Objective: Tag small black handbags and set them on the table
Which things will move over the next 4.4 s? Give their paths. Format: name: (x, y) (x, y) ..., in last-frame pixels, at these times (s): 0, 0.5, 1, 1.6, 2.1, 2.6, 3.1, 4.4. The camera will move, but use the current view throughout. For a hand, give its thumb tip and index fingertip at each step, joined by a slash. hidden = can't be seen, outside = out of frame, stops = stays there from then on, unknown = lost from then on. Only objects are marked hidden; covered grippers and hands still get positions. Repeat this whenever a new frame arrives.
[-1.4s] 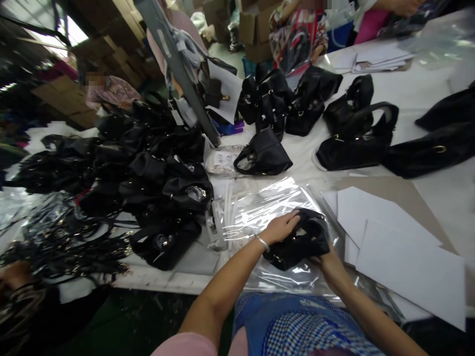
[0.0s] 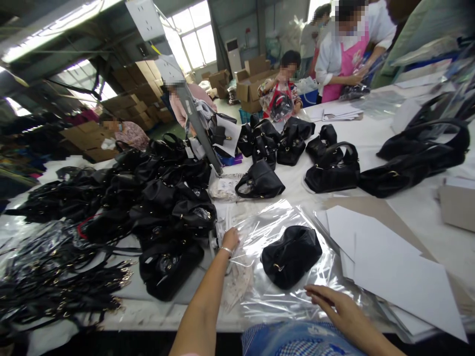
small black handbag: (292, 256) (292, 256) (292, 256) (292, 256) (294, 254) (293, 256) (291, 254) (294, 246)
white protective strip: hidden hidden (239, 205) (329, 237) (353, 285) (306, 268) (302, 256) (297, 238)
left hand: (236, 232)/(239, 232) (259, 245)/(255, 237) (241, 209)/(241, 205) (288, 226)/(287, 222) (296, 232)/(298, 232) (318, 244)/(310, 246) (302, 231)/(298, 241) (293, 265)/(289, 252)
right hand: (312, 297)/(303, 290) (310, 300)/(302, 293) (318, 268)/(309, 263) (351, 261)/(336, 263) (351, 280)/(354, 295) (310, 259)/(305, 262) (304, 251)/(302, 248) (296, 250)/(296, 252)

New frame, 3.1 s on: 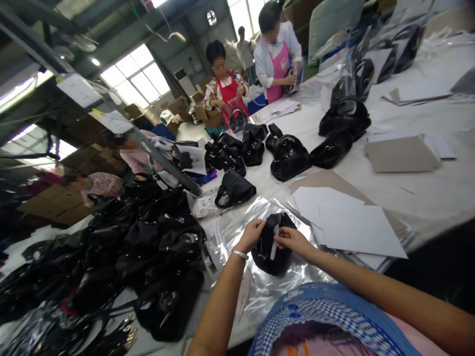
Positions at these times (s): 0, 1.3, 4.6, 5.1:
small black handbag: (273, 243) (277, 235) (264, 154) (264, 154)
small black handbag: (253, 152) (253, 152) (246, 144) (271, 230)
white protective strip: (275, 242) (270, 228) hidden hidden
left hand: (268, 221)/(270, 230) (271, 253)/(267, 243) (250, 207)/(242, 203) (265, 245)/(244, 235)
right hand: (273, 237)/(274, 235) (270, 238)/(273, 240) (240, 117)/(237, 116) (262, 202)/(262, 200)

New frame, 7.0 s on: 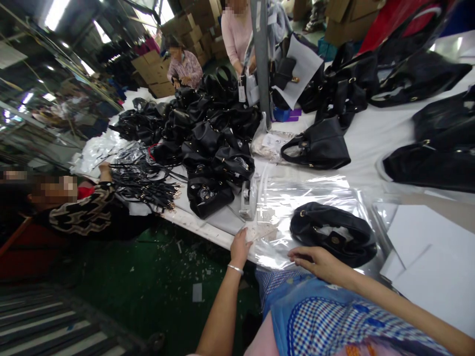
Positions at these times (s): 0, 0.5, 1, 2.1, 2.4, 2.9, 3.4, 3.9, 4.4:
white hang tag with string: (249, 234) (263, 242) (306, 263) (312, 259) (305, 255) (288, 257) (292, 252) (299, 240) (296, 236)
left hand: (250, 242)/(247, 228) (267, 249)/(261, 234) (302, 267)/(301, 252) (299, 217)/(304, 213) (297, 215)/(304, 212) (285, 215)/(289, 217) (300, 220)/(300, 219) (308, 237)/(307, 236) (304, 231)/(306, 233)
right hand: (294, 260)/(287, 258) (277, 231)/(270, 240) (307, 231)/(298, 229) (303, 221)/(302, 218) (298, 218)/(299, 216) (287, 237)/(293, 226) (295, 244)/(301, 235) (311, 240)/(307, 234) (306, 231)/(302, 226)

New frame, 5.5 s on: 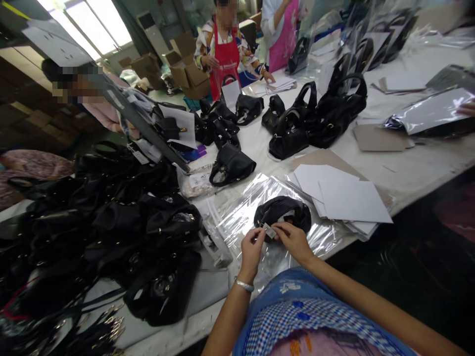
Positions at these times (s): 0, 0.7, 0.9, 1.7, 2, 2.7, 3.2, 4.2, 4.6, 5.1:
small black handbag: (283, 217) (283, 217) (283, 217) (283, 217) (283, 217) (283, 217) (283, 217) (281, 206) (281, 209) (281, 217)
white hang tag with string: (269, 231) (262, 237) (263, 238) (261, 240) (263, 235) (267, 234) (286, 235) (282, 210) (285, 204) (286, 210)
left hand: (265, 232)/(267, 231) (266, 232)/(269, 232) (266, 232)/(269, 233) (265, 235)/(265, 229) (267, 236)/(258, 228) (273, 235)/(262, 226) (281, 232)/(280, 233) (278, 217)/(286, 212) (277, 213)/(284, 209) (276, 208)/(279, 203)
right hand: (275, 228)/(271, 227) (273, 228)/(269, 227) (273, 228)/(269, 228) (273, 231)/(269, 231) (277, 235)/(273, 234) (276, 249)/(273, 238) (292, 239)/(289, 237) (293, 211)/(286, 214) (297, 216)/(287, 208) (301, 219)/(293, 207)

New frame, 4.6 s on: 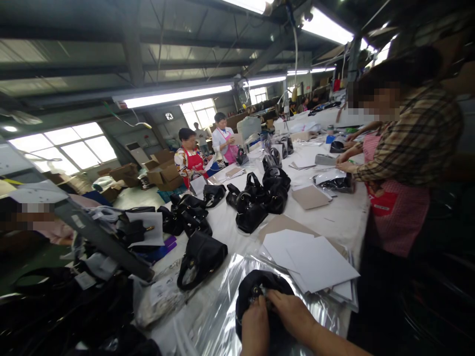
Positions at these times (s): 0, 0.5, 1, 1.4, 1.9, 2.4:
small black handbag: (263, 301) (266, 314) (266, 310) (268, 313) (270, 312) (271, 308)
left hand: (256, 310)/(263, 300) (252, 304)/(255, 293) (250, 301)/(250, 291) (261, 307)/(265, 307) (263, 305)/(266, 304) (268, 315)/(274, 306)
right hand: (278, 306)/(265, 297) (282, 309)/(270, 294) (277, 317)/(266, 298) (282, 322)/(277, 323) (282, 322)/(279, 318) (283, 317)/(279, 315)

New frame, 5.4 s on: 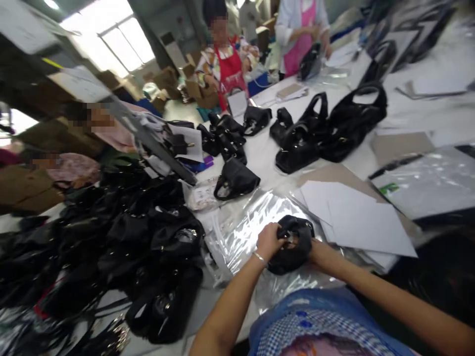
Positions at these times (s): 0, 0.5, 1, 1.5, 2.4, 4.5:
small black handbag: (289, 244) (291, 245) (289, 249) (287, 253) (284, 250) (279, 245)
left hand: (286, 241)/(283, 231) (285, 242)/(283, 232) (280, 242)/(279, 234) (276, 242)/(278, 236) (274, 241)/(276, 236) (250, 227)/(251, 222)
right hand: (307, 260)/(300, 256) (303, 251)/(301, 252) (297, 251)/(286, 242) (296, 256)/(290, 249) (291, 251)/(287, 248) (298, 231)/(300, 223)

